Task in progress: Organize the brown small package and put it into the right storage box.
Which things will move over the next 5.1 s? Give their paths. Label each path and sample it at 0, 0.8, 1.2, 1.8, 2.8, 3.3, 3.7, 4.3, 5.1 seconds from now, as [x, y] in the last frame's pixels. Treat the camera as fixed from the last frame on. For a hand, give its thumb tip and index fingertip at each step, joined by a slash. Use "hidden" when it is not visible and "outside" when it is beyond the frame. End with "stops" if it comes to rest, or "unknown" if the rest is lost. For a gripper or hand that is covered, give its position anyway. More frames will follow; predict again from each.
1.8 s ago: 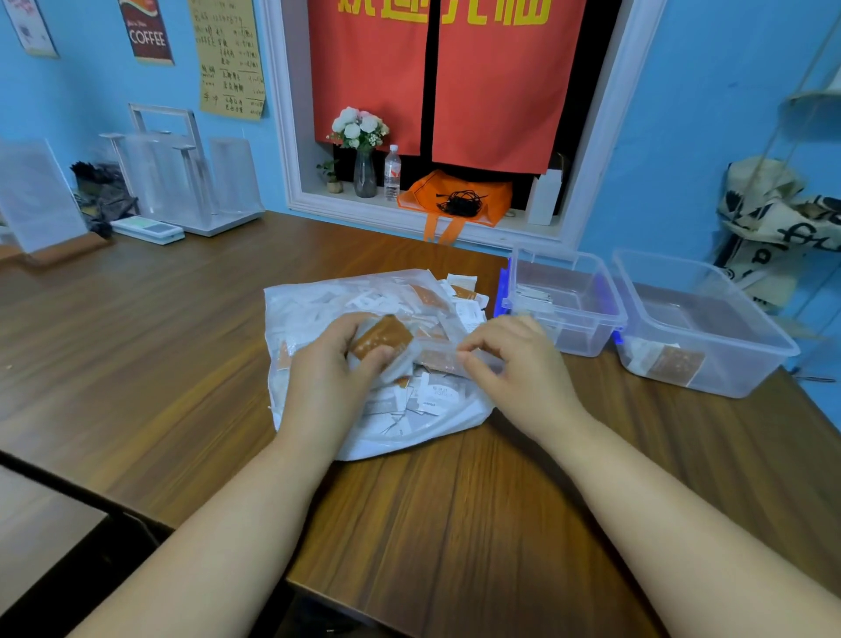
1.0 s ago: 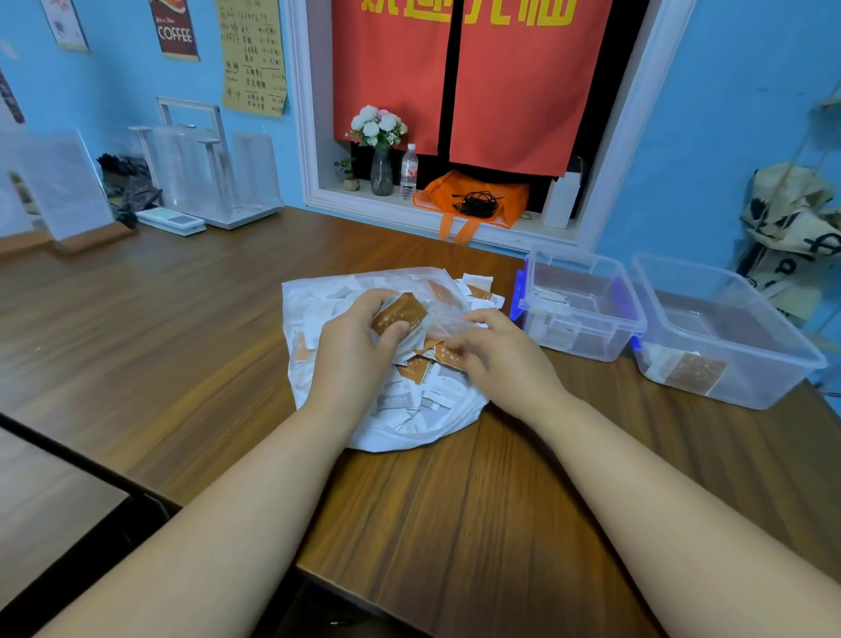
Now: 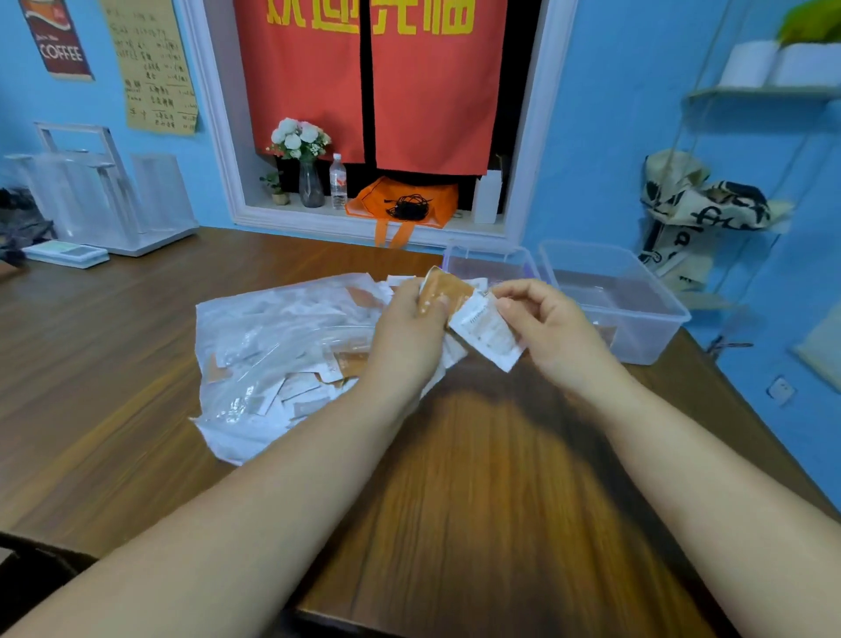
stack of brown and white sachets: [445, 295] [548, 363] [544, 371] [546, 375] [537, 376] [551, 391] [546, 392] [618, 318] [656, 307]
single sachet with white printed back: [488, 330] [563, 398] [556, 436] [556, 436] [560, 409] [550, 392] [546, 394] [620, 320] [663, 311]
large clear plastic box: [611, 300] [611, 300] [611, 300] [611, 300] [611, 300] [611, 300] [611, 300] [605, 289] [617, 279]
left hand: [442, 289]/[458, 288] [556, 390]/[558, 337] [550, 381]/[552, 343] [550, 379]/[550, 318] [521, 363]/[533, 363] [552, 391]/[553, 365] [549, 391]/[544, 361] [589, 304]/[579, 305] [570, 320]/[563, 313]
right hand: [496, 297]/[486, 293] [582, 359]/[572, 357] [583, 352]/[574, 355] [560, 371]/[550, 346] [546, 420]/[561, 406] [537, 409]/[547, 334] [543, 394]/[534, 368] [623, 323]/[621, 305] [656, 314]/[656, 294]

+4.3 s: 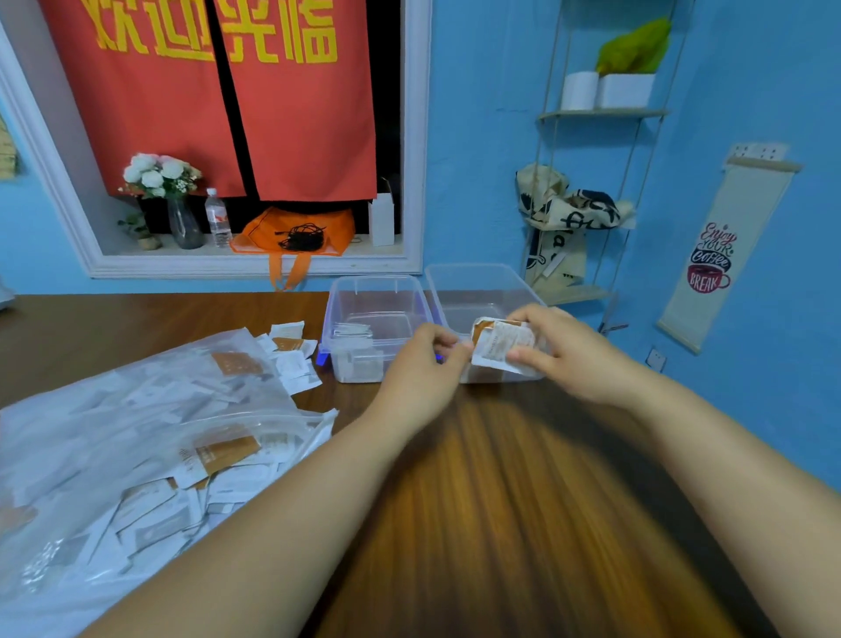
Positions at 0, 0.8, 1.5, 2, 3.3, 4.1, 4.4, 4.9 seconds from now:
stack of brown and white sachets: [499, 345] [531, 328] [488, 310] [481, 346] [487, 363] stops
single sachet with white printed back: [501, 347] [536, 333] [490, 310] [481, 346] hidden hidden hidden hidden
large clear plastic box: [486, 313] [500, 298] [516, 293] [514, 292] [511, 290] [497, 321] [498, 324] [506, 325]
left hand: [469, 337]/[461, 339] [458, 351]/[450, 346] [465, 364]/[455, 352] [467, 365]/[456, 354] [465, 361]/[455, 349] [468, 364]/[454, 320] [466, 354]/[457, 322] [242, 457]/[266, 465]
right hand: [504, 350]/[499, 332] [531, 336]/[527, 317] [493, 307]/[488, 301] [483, 348]/[478, 334] [481, 374]/[469, 351] [481, 364]/[472, 349] [481, 350]/[466, 326] [290, 478]/[273, 475]

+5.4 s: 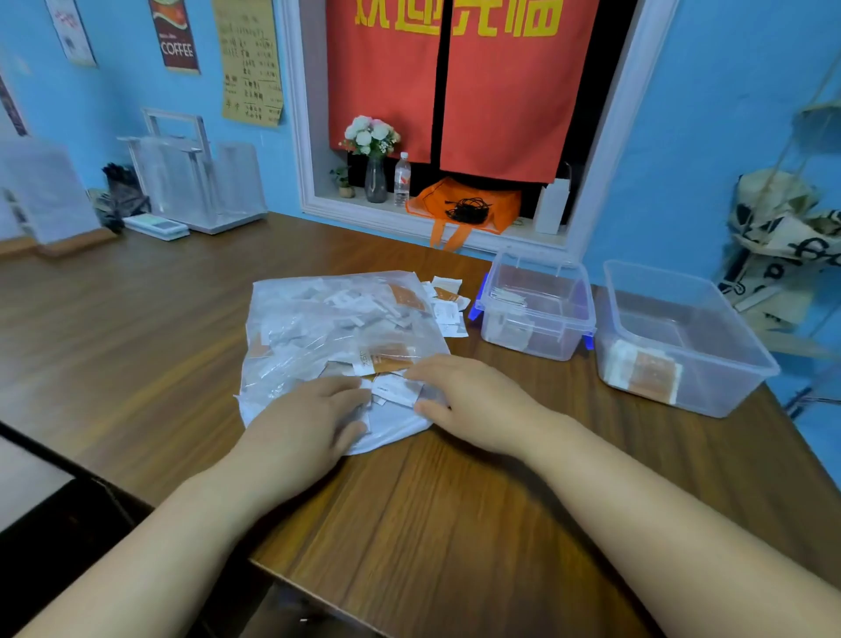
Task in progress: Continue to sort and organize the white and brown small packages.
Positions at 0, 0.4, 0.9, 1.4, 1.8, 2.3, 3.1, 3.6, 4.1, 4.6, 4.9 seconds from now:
stack of white sachets: hidden [361, 409] [350, 351] [337, 345] [284, 351] [298, 358] [298, 366] [287, 357] [314, 359] [344, 378] [320, 364]
left hand: [372, 408]/[383, 373] [366, 424]/[371, 383] [334, 337]/[335, 362] [329, 345]/[310, 367] [275, 348]/[272, 358] [296, 355]/[284, 364] [295, 364]/[272, 387] [284, 355]/[271, 366] [309, 359]/[308, 373] [353, 373]/[352, 352] [324, 360]/[325, 344]
right hand: [411, 397]/[397, 367] [391, 404]/[396, 378] [434, 347]/[420, 339] [386, 357]/[386, 350] [330, 449]/[314, 408] [333, 423]/[312, 391] [327, 417]/[329, 403] [340, 386]/[344, 391] [389, 336]/[381, 340] [366, 351]/[359, 346] [392, 391]/[373, 353]

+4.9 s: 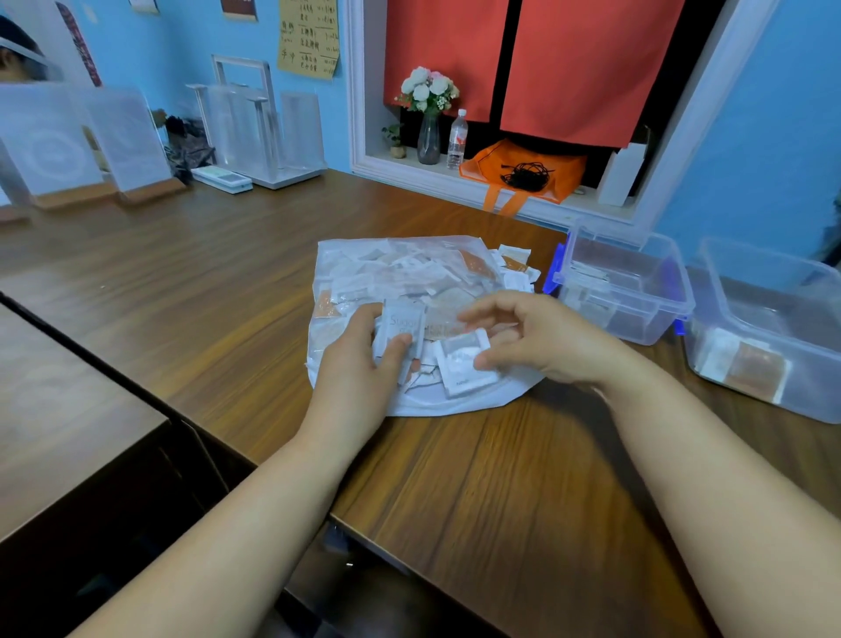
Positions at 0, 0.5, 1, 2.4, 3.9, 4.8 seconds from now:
stack of white sachets: [399, 329] [389, 315] [369, 312] [667, 348] [679, 394] [666, 389]
left hand: [403, 325]/[405, 309] [395, 317]/[392, 302] [374, 310]/[373, 300] [692, 296]/[692, 316] [692, 411]/[697, 360] [671, 397]/[659, 338]
right hand: [471, 363]/[454, 322] [447, 325]/[450, 306] [418, 364]/[411, 338] [697, 338]/[687, 352] [709, 358]/[683, 349] [680, 391]/[668, 348]

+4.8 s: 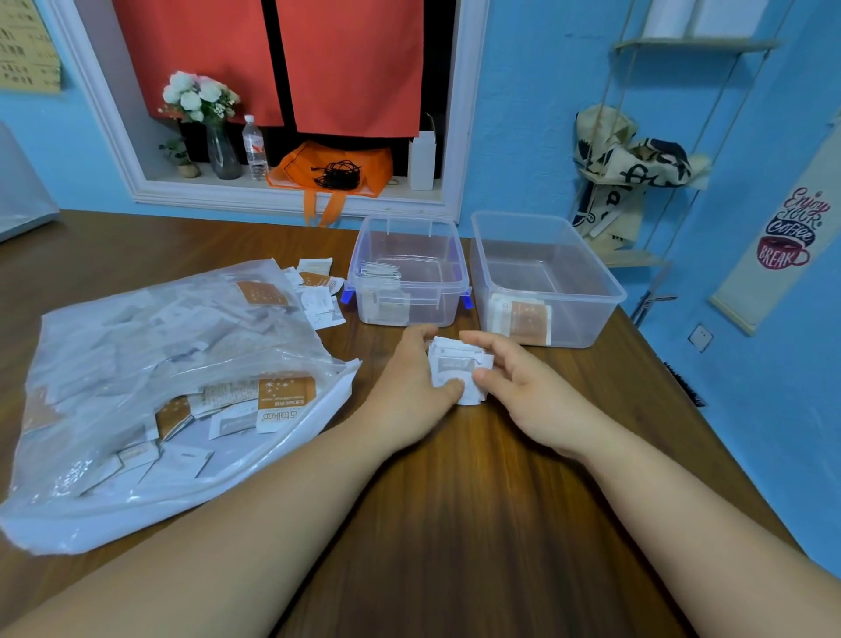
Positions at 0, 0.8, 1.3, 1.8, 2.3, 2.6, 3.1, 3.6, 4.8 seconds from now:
stack of white sachets: [459, 368] [461, 375] [468, 375] [467, 377] [471, 377] [467, 377] [463, 260] [391, 241] [384, 268]
left hand: [464, 375]/[444, 321] [465, 376]/[453, 329] [469, 374]/[458, 325] [465, 382]/[463, 341] [471, 383]/[457, 350] [471, 381]/[455, 352] [433, 262]/[415, 232] [410, 304]/[375, 255] [401, 286]/[372, 235]
right hand: [468, 367]/[449, 330] [470, 364]/[455, 343] [477, 360]/[460, 347] [470, 361]/[444, 341] [454, 390]/[448, 357] [451, 386]/[447, 360] [454, 257]/[446, 251] [390, 240]/[391, 234] [370, 235]/[368, 239]

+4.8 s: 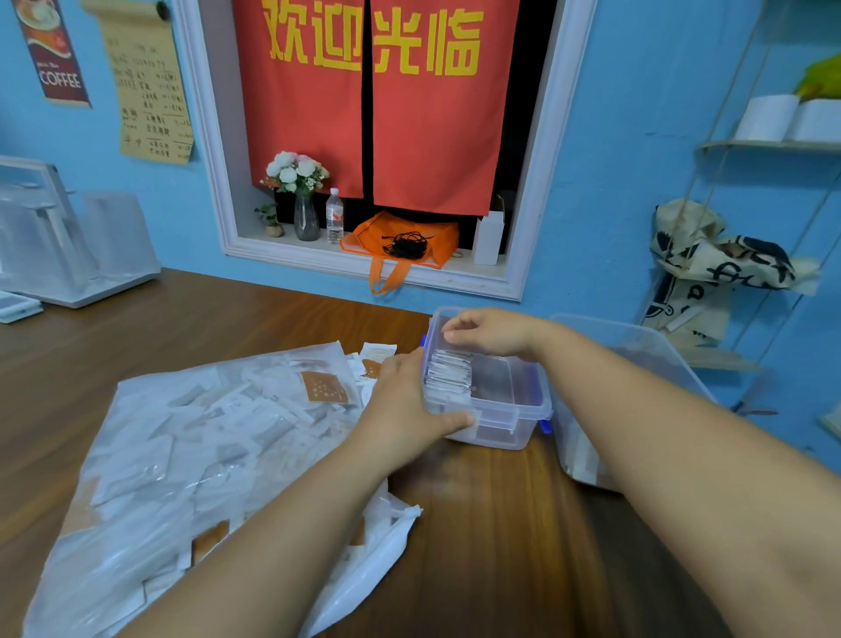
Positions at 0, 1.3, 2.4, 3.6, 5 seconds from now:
small bunch of brown and white sachets: hidden [287, 523] [307, 501] [231, 425] [504, 463]
left hand: [475, 405]/[447, 341] [269, 566]/[269, 531] [312, 507]/[320, 490] [223, 433]/[236, 409] [499, 446]/[496, 402]
right hand: [442, 333]/[438, 335] [309, 530]/[311, 512] [320, 454]/[326, 450] [264, 545]/[267, 461] [520, 459]/[527, 438]

